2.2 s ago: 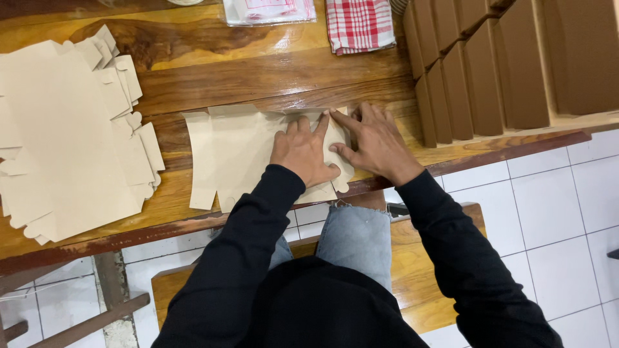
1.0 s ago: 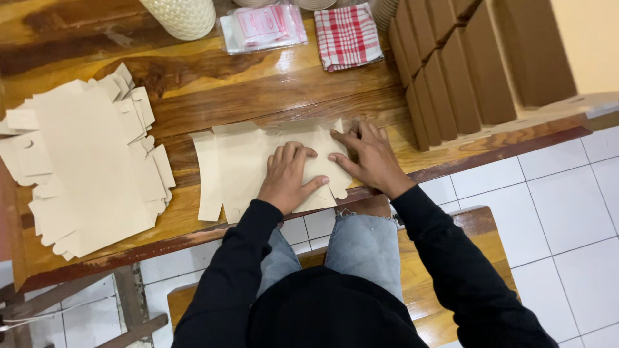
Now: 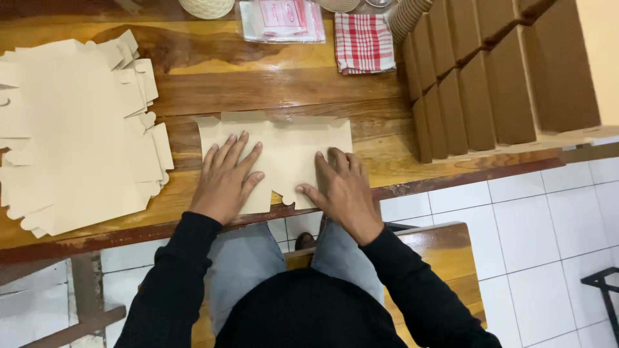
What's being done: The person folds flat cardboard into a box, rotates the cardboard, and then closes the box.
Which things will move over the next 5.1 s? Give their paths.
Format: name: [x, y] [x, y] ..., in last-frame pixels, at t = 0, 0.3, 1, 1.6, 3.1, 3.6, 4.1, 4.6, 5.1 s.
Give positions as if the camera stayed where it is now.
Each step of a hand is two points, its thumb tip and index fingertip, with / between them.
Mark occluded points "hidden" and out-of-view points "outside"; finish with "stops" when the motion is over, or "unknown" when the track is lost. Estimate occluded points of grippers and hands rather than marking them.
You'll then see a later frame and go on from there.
beige cardboard box blank: [277, 162] [279, 161] [304, 158] [302, 144] stops
left hand: [265, 174]/[262, 148] [275, 185]/[266, 158] [364, 254]/[342, 233] [244, 159]/[244, 137] [250, 159]/[250, 140] [248, 157]/[236, 141] [248, 156]/[234, 133] [248, 158]/[242, 131] [247, 158]/[228, 129]
right hand: [301, 189]/[317, 155] [289, 159]/[314, 140] [272, 152]/[270, 126] [304, 171]/[294, 139] [317, 160]/[305, 135] [260, 140]/[238, 127] [265, 142]/[244, 129] [271, 144]/[252, 131] [299, 156]/[282, 124]

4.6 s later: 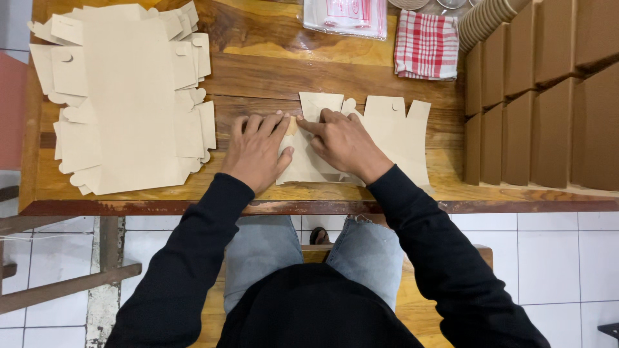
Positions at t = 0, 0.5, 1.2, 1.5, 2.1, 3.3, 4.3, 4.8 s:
left hand: [291, 149]/[288, 120] [290, 149]/[277, 118] [308, 161]/[310, 142] [308, 161]/[310, 143] [309, 164]/[313, 126] [307, 163]/[304, 125] [329, 162]/[334, 130] [331, 162]/[343, 124]
right hand: [317, 139]/[299, 123] [344, 156]/[332, 121] [344, 147]/[336, 107] [343, 148]/[325, 88] [325, 156]/[324, 142] [348, 158]/[342, 124] [360, 154]/[359, 132] [362, 154]/[353, 123]

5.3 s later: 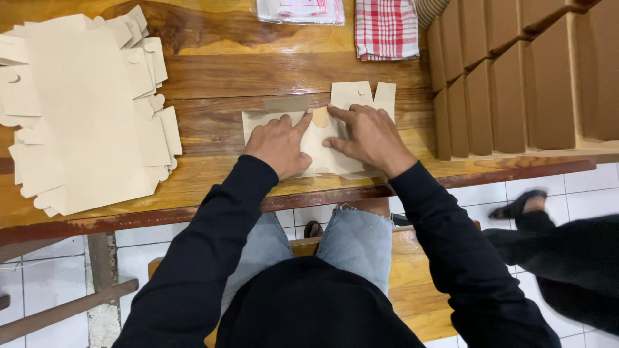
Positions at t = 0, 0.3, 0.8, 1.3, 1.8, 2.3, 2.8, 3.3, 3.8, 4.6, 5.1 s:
beige cardboard box blank: [320, 138] [320, 138] [322, 138] [306, 143] [305, 143] [305, 144] [304, 144] [304, 144] [303, 144] [303, 144] [296, 143]
left hand: [300, 155]/[308, 115] [301, 155]/[310, 115] [296, 156]/[308, 129] [304, 153]/[300, 136] [324, 154]/[326, 129] [324, 156]/[321, 108] [325, 159]/[322, 108] [325, 159]/[320, 109] [325, 159]/[320, 109] [325, 155]/[327, 126] [317, 158]/[319, 122]
right hand: [330, 142]/[329, 112] [331, 142]/[329, 111] [368, 144]/[363, 116] [354, 150]/[348, 123] [349, 145]/[334, 88] [349, 146]/[337, 130] [342, 133]/[331, 115] [352, 131]/[353, 111] [352, 130]/[356, 105] [362, 138]/[359, 118] [366, 143]/[363, 119]

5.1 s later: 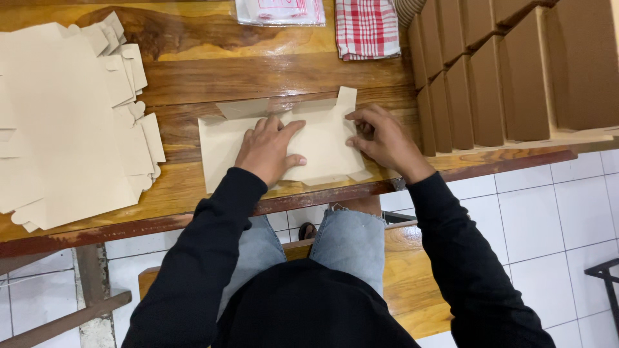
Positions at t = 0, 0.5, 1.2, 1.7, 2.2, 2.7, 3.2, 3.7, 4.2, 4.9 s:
beige cardboard box blank: [280, 146] [278, 146] [278, 148] [279, 149] [284, 150] [289, 148] [283, 149] [286, 163] [298, 171] [294, 169]
left hand: [302, 160]/[302, 124] [333, 156]/[333, 119] [338, 158]/[339, 109] [340, 159]/[338, 107] [335, 158]/[335, 108] [246, 161]/[255, 151] [240, 157]/[196, 98] [227, 152]/[214, 116] [260, 215]/[245, 177] [262, 116]/[252, 79]
right hand: [349, 143]/[346, 118] [344, 146]/[349, 90] [346, 147]/[344, 113] [340, 141]/[350, 111] [339, 144]/[367, 121] [341, 145]/[363, 132] [361, 132]/[366, 132] [378, 142]/[391, 135] [343, 111]/[352, 104] [338, 126]/[351, 99]

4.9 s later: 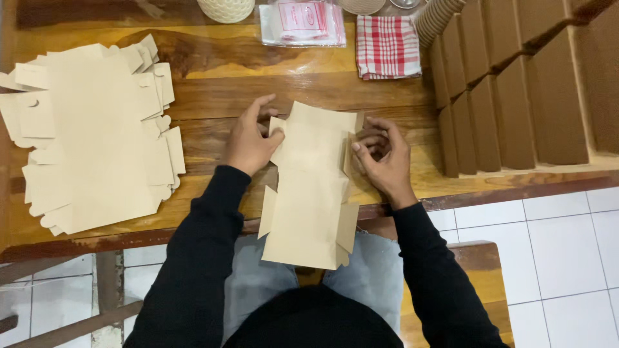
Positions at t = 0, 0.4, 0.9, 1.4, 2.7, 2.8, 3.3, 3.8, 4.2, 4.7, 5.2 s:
left hand: [279, 133]/[272, 97] [266, 127]/[250, 104] [256, 125]/[255, 105] [262, 124]/[261, 107] [255, 121]/[258, 105] [254, 122]/[256, 106] [257, 115]/[248, 97] [342, 117]/[344, 103] [342, 117]/[344, 111] [339, 119]/[344, 115] [335, 122]/[344, 116]
right hand: [355, 144]/[370, 117] [355, 141]/[362, 122] [354, 98]/[342, 86] [344, 102]/[334, 92] [338, 118]/[340, 104] [338, 117]/[338, 104] [336, 118]/[336, 107] [347, 119]/[340, 112] [353, 117]/[359, 98] [351, 125]/[358, 105] [352, 125]/[354, 104]

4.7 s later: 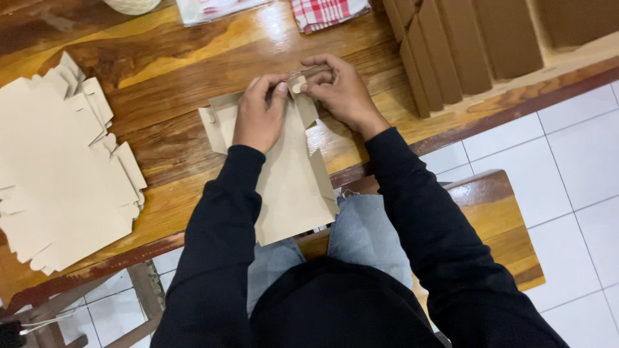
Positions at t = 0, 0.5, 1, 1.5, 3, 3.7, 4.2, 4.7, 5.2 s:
beige cardboard box blank: [278, 162] [278, 163] [277, 163] [277, 162] [264, 165] stops
left hand: [282, 85]/[288, 80] [280, 91]/[288, 81] [281, 87]/[288, 77] [285, 88]/[289, 76] [192, 146]/[187, 136] [190, 146]/[187, 138] [162, 113]/[178, 113] [188, 123]/[165, 107] [188, 122]/[157, 103]
right hand: [299, 88]/[301, 64] [298, 89]/[295, 64] [289, 83]/[298, 77] [289, 82]/[297, 80] [275, 96]/[271, 64] [282, 60]/[297, 57] [217, 99]/[230, 102] [202, 112]/[211, 127] [205, 113]/[208, 121]

